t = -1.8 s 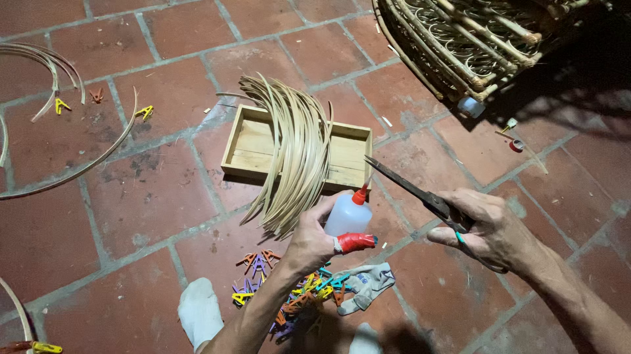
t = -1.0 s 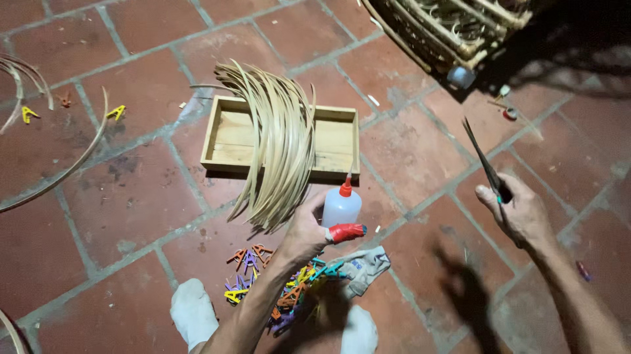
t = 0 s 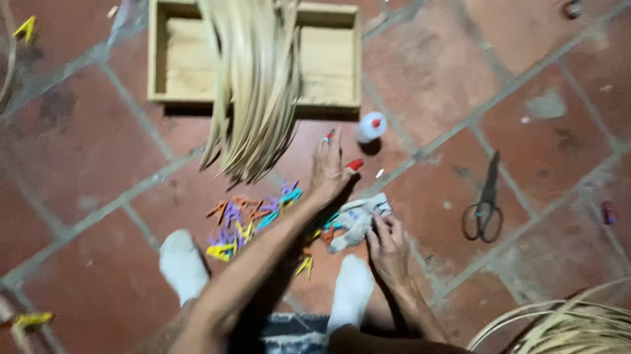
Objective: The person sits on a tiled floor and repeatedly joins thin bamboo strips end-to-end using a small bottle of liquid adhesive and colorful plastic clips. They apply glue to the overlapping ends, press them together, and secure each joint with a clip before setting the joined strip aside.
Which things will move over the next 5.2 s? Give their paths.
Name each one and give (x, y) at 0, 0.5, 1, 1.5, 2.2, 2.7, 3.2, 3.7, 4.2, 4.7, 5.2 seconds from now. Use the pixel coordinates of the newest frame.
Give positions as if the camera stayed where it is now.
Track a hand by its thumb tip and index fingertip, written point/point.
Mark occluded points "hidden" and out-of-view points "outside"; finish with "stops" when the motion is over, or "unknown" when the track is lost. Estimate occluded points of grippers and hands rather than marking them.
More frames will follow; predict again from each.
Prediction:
grey work glove: (358, 219) (381, 216) (385, 232) (356, 222) stops
pile of colorful plastic clips: (264, 224) (258, 249) (275, 222) (272, 229) (268, 213) stops
thin bamboo strip: hidden hidden hidden hidden hidden hidden (202, 95) (188, 95) (199, 89) (193, 81) (177, 78)
thin bamboo strip: hidden hidden hidden hidden hidden hidden hidden (205, 62) (204, 65) (202, 64) (208, 74)
left hand: (360, 166)/(337, 127) (264, 330)/(280, 295) (281, 281)/(286, 251) (131, 320)/(133, 306) (111, 238)/(105, 225) (215, 168)/(208, 162) (203, 150)/(205, 145) (194, 166)/(198, 155) (203, 170)/(207, 158) (190, 168)/(192, 155) (186, 173)/(184, 160)
right hand: (370, 234)/(375, 219) (350, 249)/(358, 221) (335, 252)/(346, 220) (310, 262)/(304, 248) (510, 202)/(518, 180) (332, 286)/(329, 271) (266, 222)/(264, 230) (200, 137)/(202, 139) (199, 141)/(204, 144) (199, 132)/(199, 132) (186, 152)/(190, 144)

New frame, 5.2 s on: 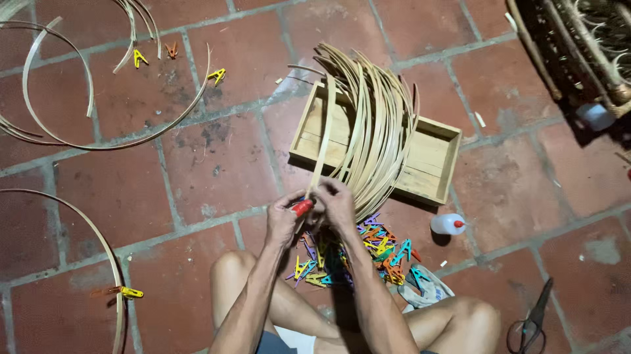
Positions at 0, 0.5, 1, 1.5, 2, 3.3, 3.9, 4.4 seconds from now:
thin bamboo strip: (326, 133) (312, 234) (321, 287) (275, 284) (191, 280) (265, 291) (260, 294) (285, 292)
thin bamboo strip: (353, 138) (321, 209) (306, 265) (287, 275) (338, 139) (313, 195) (310, 193) (278, 215)
left hand: (308, 205)/(307, 193) (278, 177)/(298, 173) (254, 195)/(265, 191) (197, 174)/(205, 167) (98, 184)/(117, 166) (289, 325)/(288, 292) (288, 331)/(286, 298) (309, 349)/(303, 308)
right hand: (316, 191)/(317, 183) (360, 318)/(358, 302) outside outside (379, 285)/(379, 284) (305, 240)/(303, 229) (288, 312)/(284, 272) (306, 328)/(286, 281)

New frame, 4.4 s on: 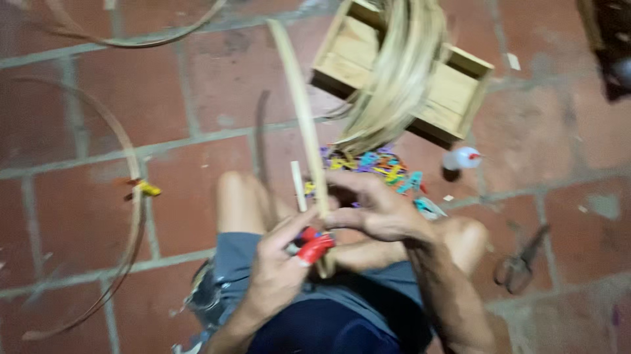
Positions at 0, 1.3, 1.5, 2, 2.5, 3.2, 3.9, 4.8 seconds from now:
glue bottle with red nozzle: (461, 158) (461, 161) (453, 158) (425, 212) (409, 217) (411, 213) (451, 152) (447, 152)
thin bamboo strip: (299, 192) (300, 184) (289, 191) (281, 197) (280, 205) (280, 206) (310, 229) (295, 214)
thin bamboo strip: (301, 108) (305, 112) (301, 104) (306, 104) (312, 107) (314, 109) (259, 121) (330, 120)
left hand: (319, 245)/(316, 208) (315, 245)/(314, 215) (321, 240)/(317, 210) (324, 247)/(319, 214) (325, 249)/(319, 212) (327, 252)/(321, 214) (284, 275)/(277, 238) (335, 274)/(326, 239)
right hand: (322, 219)/(303, 177) (446, 155)/(480, 162) (444, 146)/(471, 148) (409, 234)/(426, 185) (404, 243)/(397, 193) (411, 238)/(403, 190) (445, 162)/(462, 154) (402, 244)/(388, 223)

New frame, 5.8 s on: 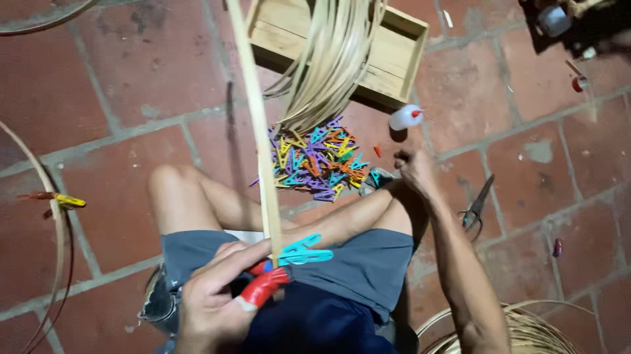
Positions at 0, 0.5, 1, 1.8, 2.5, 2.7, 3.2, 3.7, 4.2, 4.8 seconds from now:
thin bamboo strip: (265, 211) (274, 220) (240, 207) (243, 217) (237, 222) (155, 253) outside (82, 252) stops
thin bamboo strip: (256, 113) (278, 120) (263, 120) (314, 147) (247, 109) (63, 314) outside outside stops
thin bamboo strip: hidden hidden hidden hidden hidden hidden hidden hidden (351, 34) (299, 56)
teal plastic clip: (304, 253) (315, 265) (316, 261) (326, 290) (261, 276) outside outside (66, 200) stops
teal plastic clip: hidden hidden (367, 136) (251, 267) (183, 246) outside outside (48, 204) stops
left hand: (274, 283)/(271, 242) (290, 295)/(279, 259) (300, 286)/(263, 222) (304, 292)/(270, 228) (238, 283)/(246, 273) (146, 280)/(150, 270) (37, 204)/(20, 206) (52, 205)/(61, 200) (180, 184)/(188, 180) (297, 42)/(302, 48)
right hand: (401, 160)/(398, 156) (372, 161)/(381, 167) (366, 129)/(372, 107) (265, 302)/(239, 257) (268, 211)/(255, 193) (306, 152)/(301, 134) (349, 190)/(351, 186) (343, 192)/(343, 190) (330, 92)/(328, 98) (290, 127)/(288, 130)

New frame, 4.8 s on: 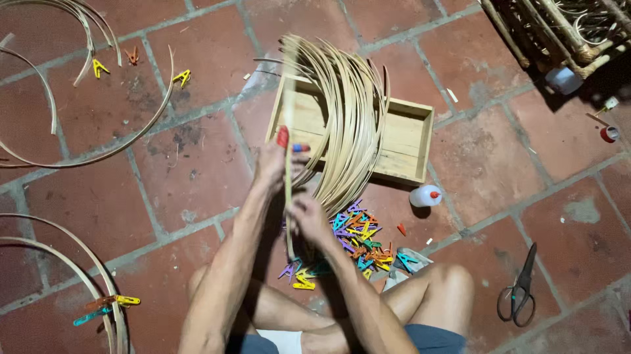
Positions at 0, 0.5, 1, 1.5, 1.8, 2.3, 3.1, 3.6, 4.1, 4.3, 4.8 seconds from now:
thin bamboo strip: (289, 148) (198, 210) (243, 274) (241, 260) (234, 263) (228, 274) (234, 305) (236, 307) (243, 300) (251, 299) (255, 283)
thin bamboo strip: hidden hidden (355, 98) (335, 66) (327, 68) (325, 84) (274, 193) (288, 196) (251, 202) (235, 222) (252, 206)
left hand: (284, 138)/(291, 140) (147, 74)/(161, 50) (181, 287)/(173, 250) (225, 319)/(219, 287) (236, 326)/(231, 292) (227, 332)/(227, 296) (264, 344)/(261, 306) (264, 344)/(258, 311) (305, 342)/(278, 298) (297, 353)/(282, 312) (299, 340)/(285, 303)
right hand: (290, 208)/(288, 211) (345, 168)/(341, 179) (356, 122)/(358, 121) (340, 117)/(343, 116) (337, 119)/(345, 128) (322, 169)/(325, 172) (267, 214)/(269, 224) (264, 309)/(258, 269) (292, 334)/(264, 272) (286, 333)/(266, 281) (317, 326)/(323, 276)

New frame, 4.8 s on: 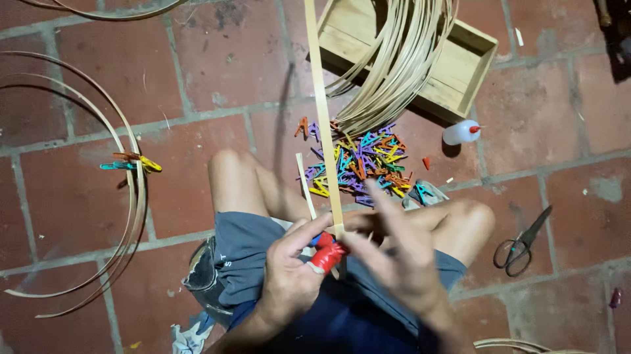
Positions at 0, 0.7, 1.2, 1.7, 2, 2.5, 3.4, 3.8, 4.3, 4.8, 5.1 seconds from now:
glue bottle with red nozzle: (460, 133) (461, 141) (450, 218) (442, 235) (443, 234) (447, 234) (485, 161) (476, 163) stops
thin bamboo strip: (306, 189) (308, 187) (311, 185) (308, 193) (308, 194) (308, 195) (319, 196) (326, 211) (310, 198) (318, 203) (319, 202)
thin bamboo strip: (321, 108) (288, 114) (338, 99) (342, 109) (346, 111) (348, 112) (323, 122) (296, 122) (324, 111) (385, 120) (390, 125)
teal plastic clip: (423, 192) (423, 192) (423, 192) (423, 192) (423, 192) (423, 192) (423, 192) (423, 192) (418, 196) (399, 274) (405, 264)
left hand: (339, 253)/(333, 215) (327, 245)/(312, 209) (355, 248)/(345, 210) (355, 254)/(349, 216) (355, 257)/(349, 218) (354, 258)/(351, 220) (342, 267)/(332, 228) (318, 270)/(314, 228) (342, 263)/(334, 227) (362, 286)/(364, 246) (365, 290)/(370, 251)
right hand: (359, 245)/(381, 197) (450, 132)/(476, 133) (440, 244)/(458, 195) (438, 255)/(436, 205) (444, 262)/(433, 205) (457, 268)/(436, 208) (471, 177)/(490, 153) (461, 189)/(472, 189) (419, 206)/(420, 197) (401, 278)/(385, 246) (404, 282)/(388, 253)

